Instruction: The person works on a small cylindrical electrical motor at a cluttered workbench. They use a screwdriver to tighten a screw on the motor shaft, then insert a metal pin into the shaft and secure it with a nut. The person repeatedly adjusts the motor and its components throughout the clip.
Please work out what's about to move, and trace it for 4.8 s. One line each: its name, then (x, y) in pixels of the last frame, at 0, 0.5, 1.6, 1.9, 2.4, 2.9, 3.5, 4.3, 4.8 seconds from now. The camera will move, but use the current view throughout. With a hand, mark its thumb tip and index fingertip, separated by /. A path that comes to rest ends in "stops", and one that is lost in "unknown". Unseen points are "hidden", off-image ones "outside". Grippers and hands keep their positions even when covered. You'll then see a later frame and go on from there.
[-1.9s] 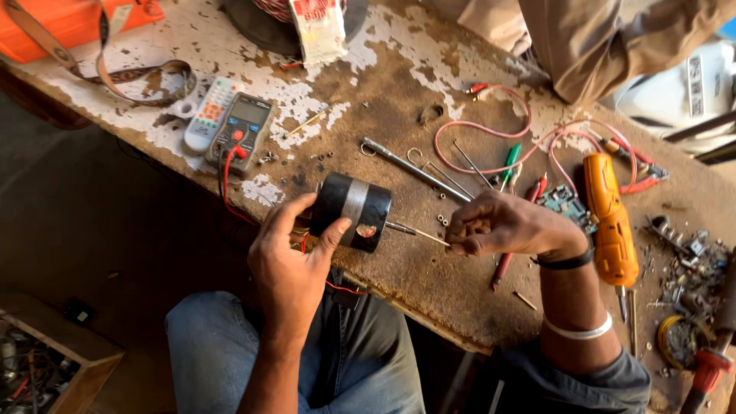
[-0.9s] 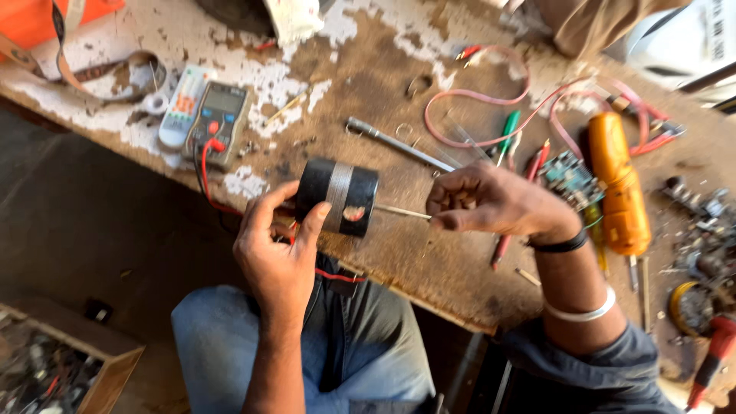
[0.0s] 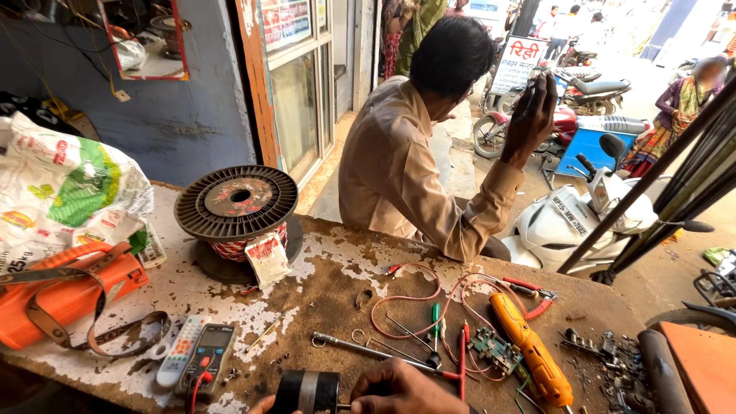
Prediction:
black cylindrical motor with silver band: (307, 393) (313, 397) (312, 409) (312, 410) (312, 411) outside outside (313, 411) (315, 410)
left hand: (308, 400)/(295, 385) (308, 400)/(291, 379) (269, 409)/(269, 410) (270, 412)/(268, 408) outside outside outside (272, 408)/outside (270, 407)/outside
right hand: (354, 408)/(357, 412) outside outside outside outside outside outside/(345, 412) outside/(345, 413) outside/(344, 412)

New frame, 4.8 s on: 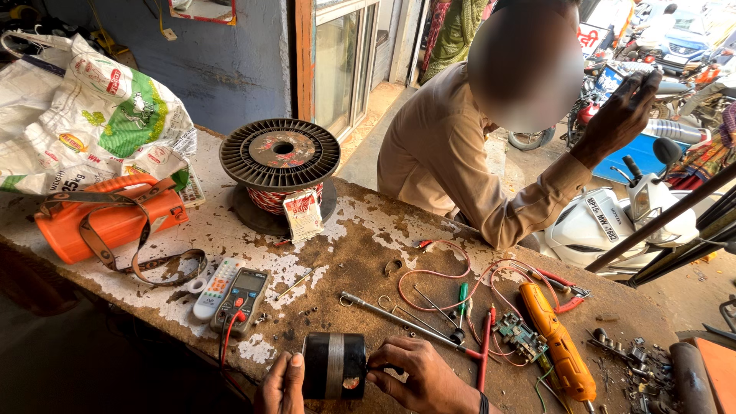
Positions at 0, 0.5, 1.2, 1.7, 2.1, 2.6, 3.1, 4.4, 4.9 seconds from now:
black cylindrical motor with silver band: (335, 366) (336, 364) (338, 364) (334, 339) (329, 343) (345, 330) (347, 333) (358, 332) (358, 332)
left hand: (294, 356)/(298, 376) (297, 359)/(293, 358) (298, 358)/(299, 381) (340, 397)/(340, 386) (340, 379)/(309, 309) (364, 358)/(326, 304) (373, 356)/(324, 301) (396, 349)/(333, 307) (395, 346)/(330, 309)
right hand: (369, 379)/(374, 368) (369, 375)/(377, 365) (374, 370)/(376, 351) (362, 393)/(365, 304) (390, 354)/(368, 320) (422, 316)/(415, 311) (421, 311)/(411, 301) (409, 336)/(404, 324) (398, 333)/(392, 318)

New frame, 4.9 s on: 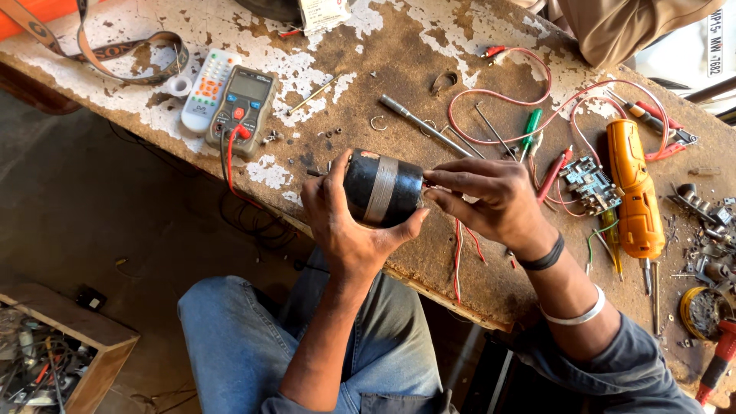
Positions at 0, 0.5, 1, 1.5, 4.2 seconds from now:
right hand: (434, 196)/(430, 176) (471, 179)/(464, 165) (466, 170)/(463, 163) (441, 194)/(437, 180) (419, 216)/(416, 182)

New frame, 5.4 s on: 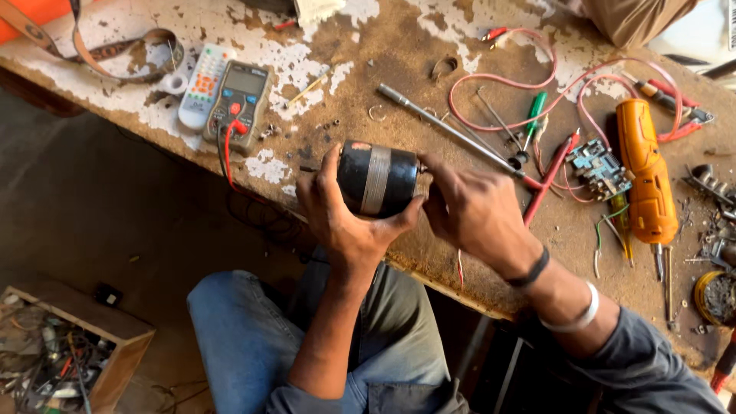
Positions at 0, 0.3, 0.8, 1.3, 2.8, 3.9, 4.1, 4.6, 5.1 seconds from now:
black cylindrical motor with silver band: (377, 179) (377, 177) (379, 180) (378, 179) (389, 177) (418, 179) (405, 185) (407, 189) (395, 200)
left hand: (425, 194)/(337, 144) (425, 194)/(334, 144) (426, 198)/(338, 148) (428, 206)/(341, 147) (410, 205)/(347, 149) (368, 222)/(379, 162) (427, 239)/(375, 150) (419, 225)/(379, 149) (410, 232)/(373, 161)
right hand: (441, 189)/(425, 154) (437, 193)/(427, 148) (430, 183)/(426, 162) (427, 170)/(434, 181) (441, 176)/(451, 198) (451, 140)/(440, 132) (457, 147)/(440, 151) (457, 145)/(456, 170) (458, 161)/(431, 148)

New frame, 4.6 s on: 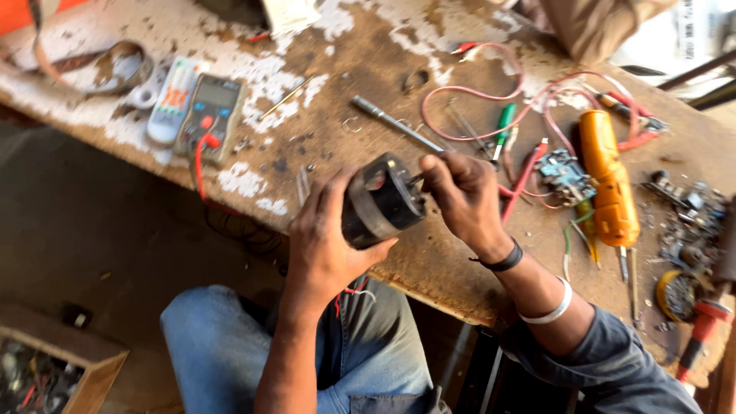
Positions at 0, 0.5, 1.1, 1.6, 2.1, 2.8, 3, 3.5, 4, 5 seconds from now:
black cylindrical motor with silver band: (381, 202) (369, 213) (376, 199) (359, 201) (385, 188) (391, 188) (387, 198) (344, 198) (340, 192) (343, 190)
T-handle socket wrench with red grip: (423, 140) (423, 140) (423, 140) (423, 140) (423, 140) (423, 140) (423, 140) (423, 140) (480, 184) (478, 271)
left hand: (392, 238)/(352, 163) (383, 244)/(347, 175) (381, 237)/(348, 173) (388, 226)/(327, 180) (386, 226)/(337, 172) (402, 232)/(359, 146) (403, 232)/(360, 153) (377, 219)/(314, 161) (369, 213)/(303, 156) (375, 215)/(311, 150)
right hand: (428, 160)/(427, 184) (429, 176)/(403, 162) (421, 169)/(405, 162) (508, 103)/(490, 100) (460, 128)/(458, 121) (422, 166)/(406, 151) (429, 173)/(407, 161) (496, 209)/(504, 192) (565, 198)/(559, 203) (576, 319)/(557, 330)

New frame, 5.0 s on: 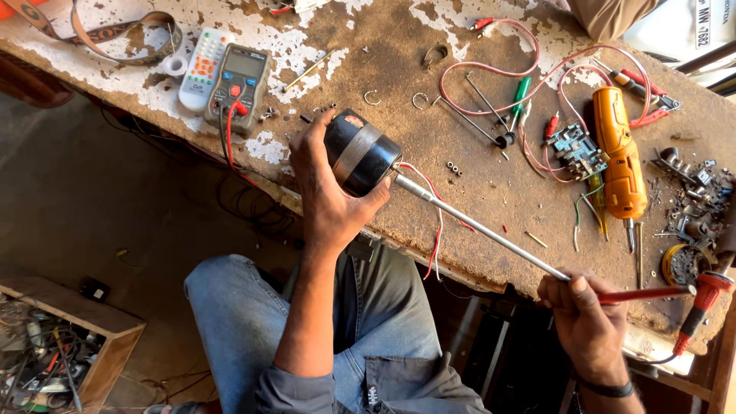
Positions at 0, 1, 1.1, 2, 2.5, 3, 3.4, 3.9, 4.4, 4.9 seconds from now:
black cylindrical motor with silver band: (360, 153) (357, 147) (358, 142) (352, 153) (351, 148) (345, 147) (343, 142) (346, 143) (350, 144) (349, 149)
T-handle socket wrench with red grip: (489, 235) (476, 239) (486, 238) (481, 233) (461, 238) (434, 257) (433, 241) (430, 245) (432, 252) (427, 258)
left hand: (390, 179)/(330, 113) (390, 173)/(326, 114) (392, 170)/(321, 116) (387, 170)/(318, 118) (382, 166)/(321, 110) (374, 172)/(318, 109) (379, 168)/(315, 112) (383, 173)/(321, 111) stops
right hand: (584, 282)/(565, 294) (557, 300)/(540, 276) (580, 295)/(555, 268) (586, 306)/(577, 277) (514, 312)/(517, 270) (522, 296)/(479, 294) (506, 315)/(503, 276) (514, 305)/(479, 293) (483, 324)/(480, 295) (471, 325)/(466, 295)

